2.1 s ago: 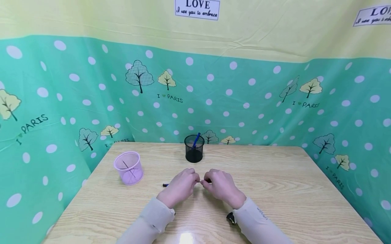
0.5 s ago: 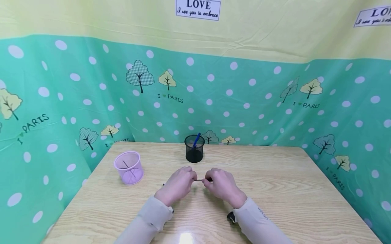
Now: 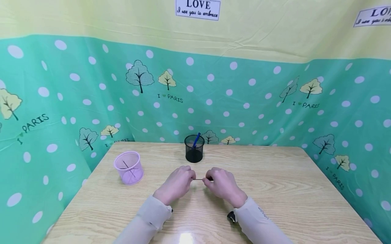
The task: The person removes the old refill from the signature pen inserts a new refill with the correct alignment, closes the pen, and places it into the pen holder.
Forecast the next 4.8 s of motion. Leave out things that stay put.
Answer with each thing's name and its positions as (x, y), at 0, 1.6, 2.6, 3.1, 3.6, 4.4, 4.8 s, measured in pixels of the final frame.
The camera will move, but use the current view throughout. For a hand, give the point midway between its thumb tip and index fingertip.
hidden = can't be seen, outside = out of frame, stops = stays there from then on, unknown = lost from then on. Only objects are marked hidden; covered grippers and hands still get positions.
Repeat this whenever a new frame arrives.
thin pen refill: (198, 179) (195, 178) (192, 175) (190, 173) (190, 175) stops

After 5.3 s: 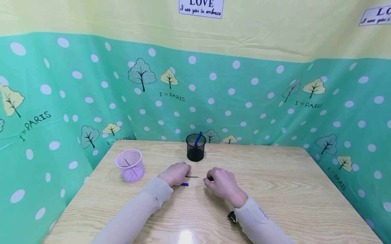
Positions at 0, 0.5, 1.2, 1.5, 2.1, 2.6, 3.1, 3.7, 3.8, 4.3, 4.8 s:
left hand: (183, 178) (182, 178) (179, 175) (177, 176) (169, 175) (166, 172) (159, 169) (145, 162) (142, 161) (133, 161) (125, 160)

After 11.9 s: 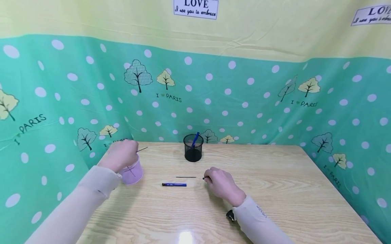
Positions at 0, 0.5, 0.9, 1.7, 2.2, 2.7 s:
thin pen refill: (140, 150) (151, 153) (157, 155) (164, 160) (168, 163) (172, 166)
left hand: (130, 156) (142, 158) (148, 161) unknown

